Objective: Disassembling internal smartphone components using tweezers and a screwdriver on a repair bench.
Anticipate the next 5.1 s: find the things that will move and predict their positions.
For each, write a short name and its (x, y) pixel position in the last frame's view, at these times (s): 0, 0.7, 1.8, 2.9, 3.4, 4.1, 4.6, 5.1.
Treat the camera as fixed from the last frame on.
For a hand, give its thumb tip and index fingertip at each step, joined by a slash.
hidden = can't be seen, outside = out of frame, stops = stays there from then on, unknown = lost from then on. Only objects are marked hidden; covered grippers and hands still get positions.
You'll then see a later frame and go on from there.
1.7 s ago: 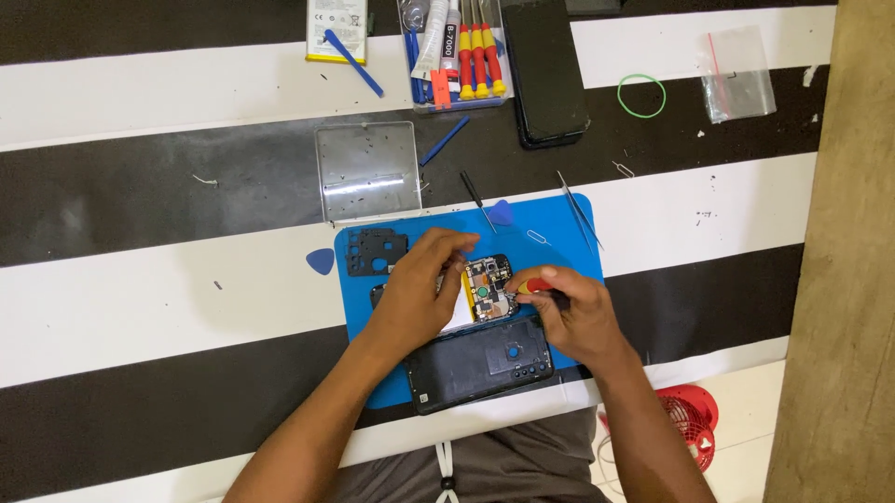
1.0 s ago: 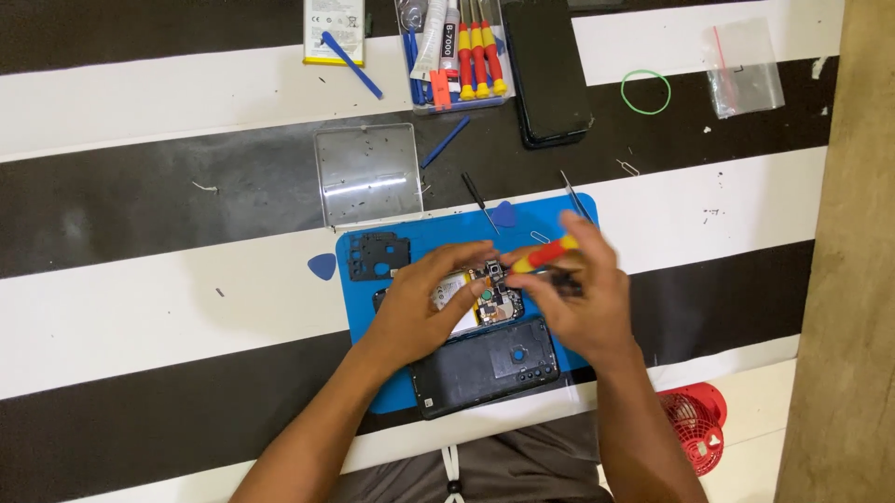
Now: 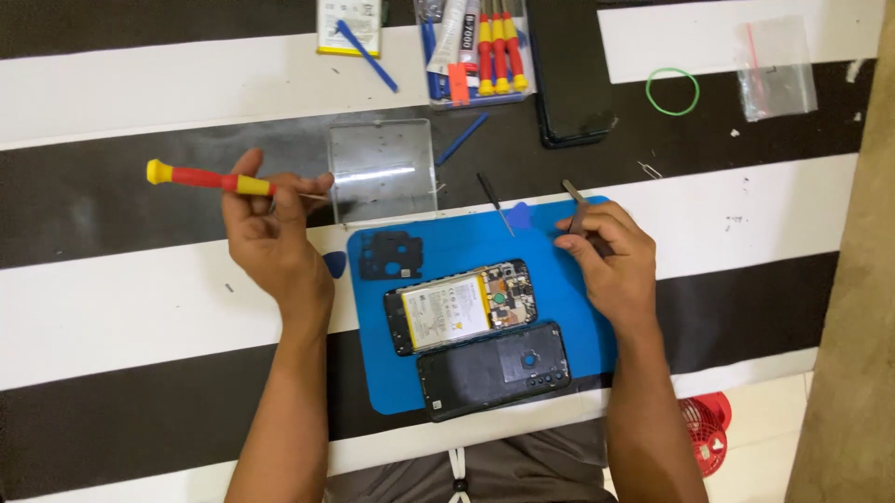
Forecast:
red and yellow screwdriver: (231, 183) (253, 169) (268, 162) (270, 160) (313, 182) (348, 186) stops
dark metal tweezers: (590, 238) (434, 178) (395, 190) (422, 188) (580, 268) (588, 295) (574, 261) (570, 254)
left hand: (278, 188)/(249, 155) (297, 163)/(275, 155) (313, 167)/(291, 156) (316, 165)/(294, 154) (360, 187)/(334, 171) (388, 198)/(369, 178) stops
right hand: (557, 230)/(566, 234) (407, 190)/(414, 175) (375, 194)/(374, 191) (398, 194)/(399, 191) (545, 263)/(548, 261) (558, 289)/(565, 288) (550, 265)/(547, 266) (545, 263)/(544, 266)

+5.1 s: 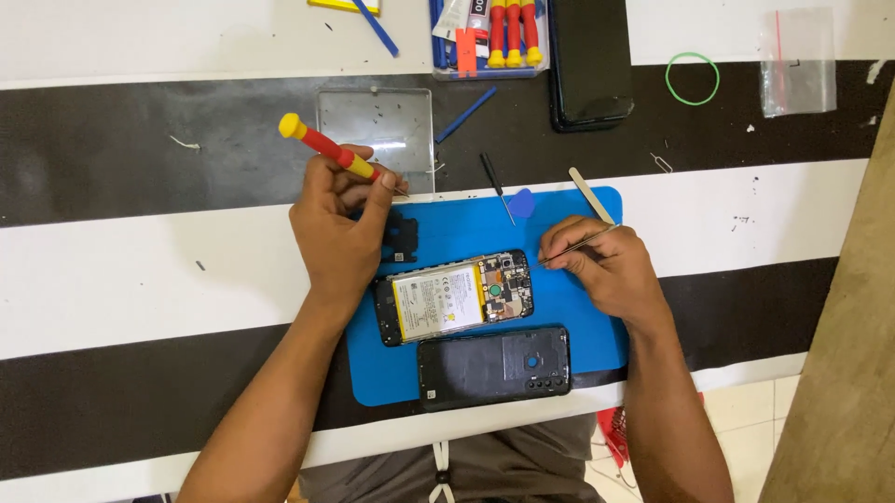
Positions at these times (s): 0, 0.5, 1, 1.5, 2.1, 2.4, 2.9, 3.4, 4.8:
red and yellow screwdriver: (344, 158) (346, 158) (359, 167) (385, 183) (383, 182) (382, 180) (382, 179) (382, 180) (438, 217)
dark metal tweezers: (576, 246) (574, 249) (572, 244) (564, 241) (563, 238) (563, 239) (564, 243) (566, 246) (617, 227)
left hand: (389, 175)/(368, 151) (389, 175)/(369, 152) (400, 184)/(378, 160) (420, 203)/(404, 175) (418, 202)/(402, 173) (418, 202)/(400, 175) (420, 203)/(401, 175) (418, 202)/(402, 174) (453, 236)/(453, 198)
right hand: (549, 254)/(547, 257) (550, 255)/(547, 259) (545, 256)/(546, 249) (543, 251)/(540, 247) (539, 250)/(538, 244) (539, 251)/(538, 244) (539, 254)/(538, 247) (545, 254)/(543, 246) (611, 222)/(557, 222)

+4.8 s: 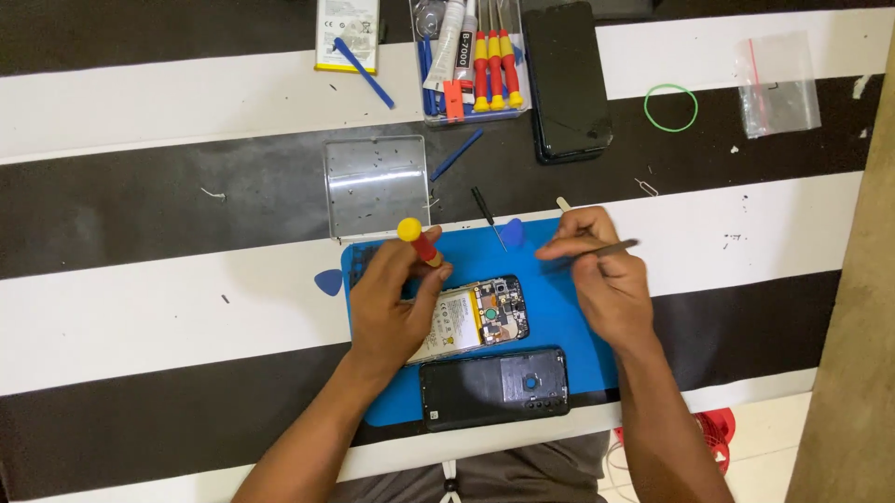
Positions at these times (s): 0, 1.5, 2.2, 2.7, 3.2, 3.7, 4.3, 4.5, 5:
red and yellow screwdriver: (428, 251) (444, 251) (444, 250) (444, 251) (444, 250) (443, 252) (444, 251) (444, 251) (457, 269)
dark metal tweezers: (593, 254) (569, 285) (569, 286) (570, 287) (571, 284) (580, 305) (566, 323) (567, 322) (569, 301)
left hand: (443, 267)/(439, 234) (459, 273)/(454, 239) (459, 274)/(453, 238) (459, 275)/(453, 239) (458, 276)/(453, 240) (459, 273)/(452, 241) (461, 274)/(453, 242) (460, 276)/(453, 242) (470, 284)/(465, 258)
right hand: (585, 250)/(539, 251) (535, 285)/(545, 285) (534, 284)/(544, 286) (535, 287)/(545, 289) (536, 282)/(545, 283) (538, 303)/(549, 304) (533, 302)/(542, 321) (531, 301)/(541, 319) (536, 291)/(549, 304)

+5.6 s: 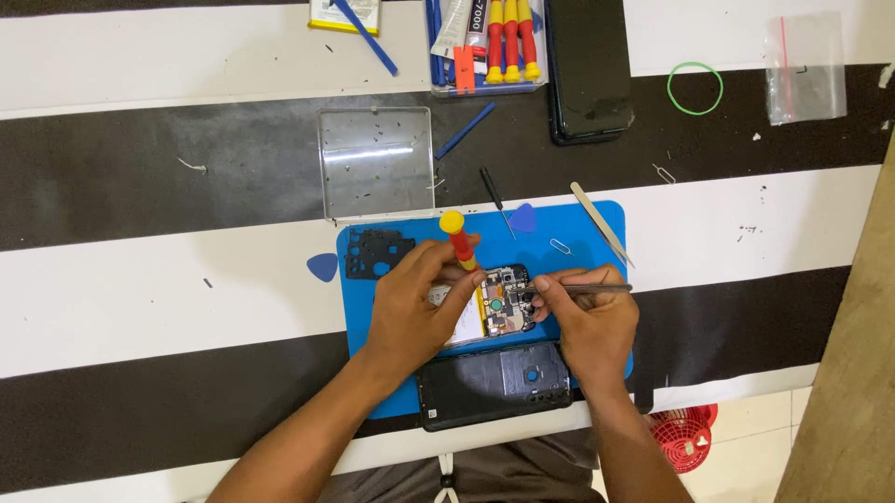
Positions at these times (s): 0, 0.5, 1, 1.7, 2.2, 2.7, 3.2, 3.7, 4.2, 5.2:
dark metal tweezers: (579, 288) (587, 289) (602, 290) (635, 299) (625, 302) (618, 314) (630, 298) (601, 324) (603, 323) (609, 325)
right hand: (544, 278)/(566, 288) (565, 276)/(584, 282) (580, 287)/(604, 268) (602, 295)/(620, 285) (588, 293)/(606, 290) (581, 302)/(599, 299) (592, 291)/(608, 285) (573, 305)/(590, 317) (573, 304)/(589, 313) (577, 313)/(597, 314)

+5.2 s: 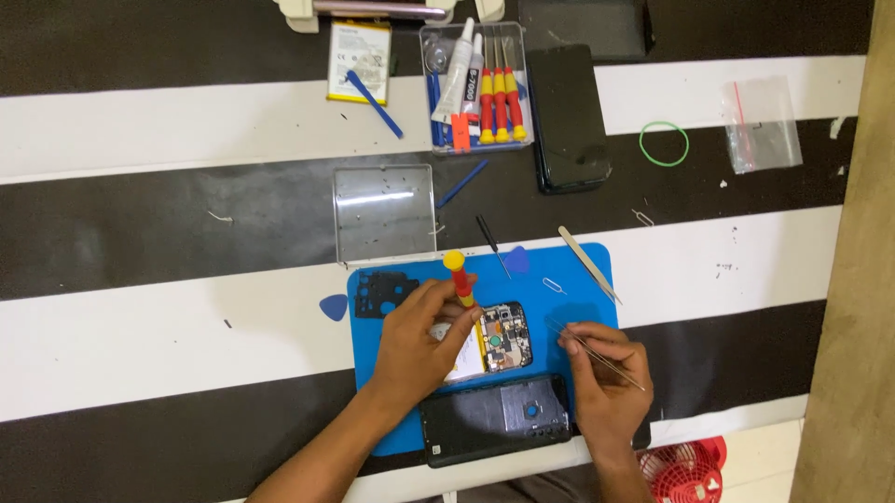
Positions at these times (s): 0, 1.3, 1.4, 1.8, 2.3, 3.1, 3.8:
dark metal tweezers: (600, 358) (600, 346) (601, 344) (601, 344) (604, 344) (589, 322) (585, 328)
right hand: (569, 347)/(588, 348) (572, 338)/(586, 336) (571, 337)/(585, 336) (575, 331)/(588, 338) (573, 330)/(587, 337) (559, 307)/(575, 313) (553, 319)/(567, 317)

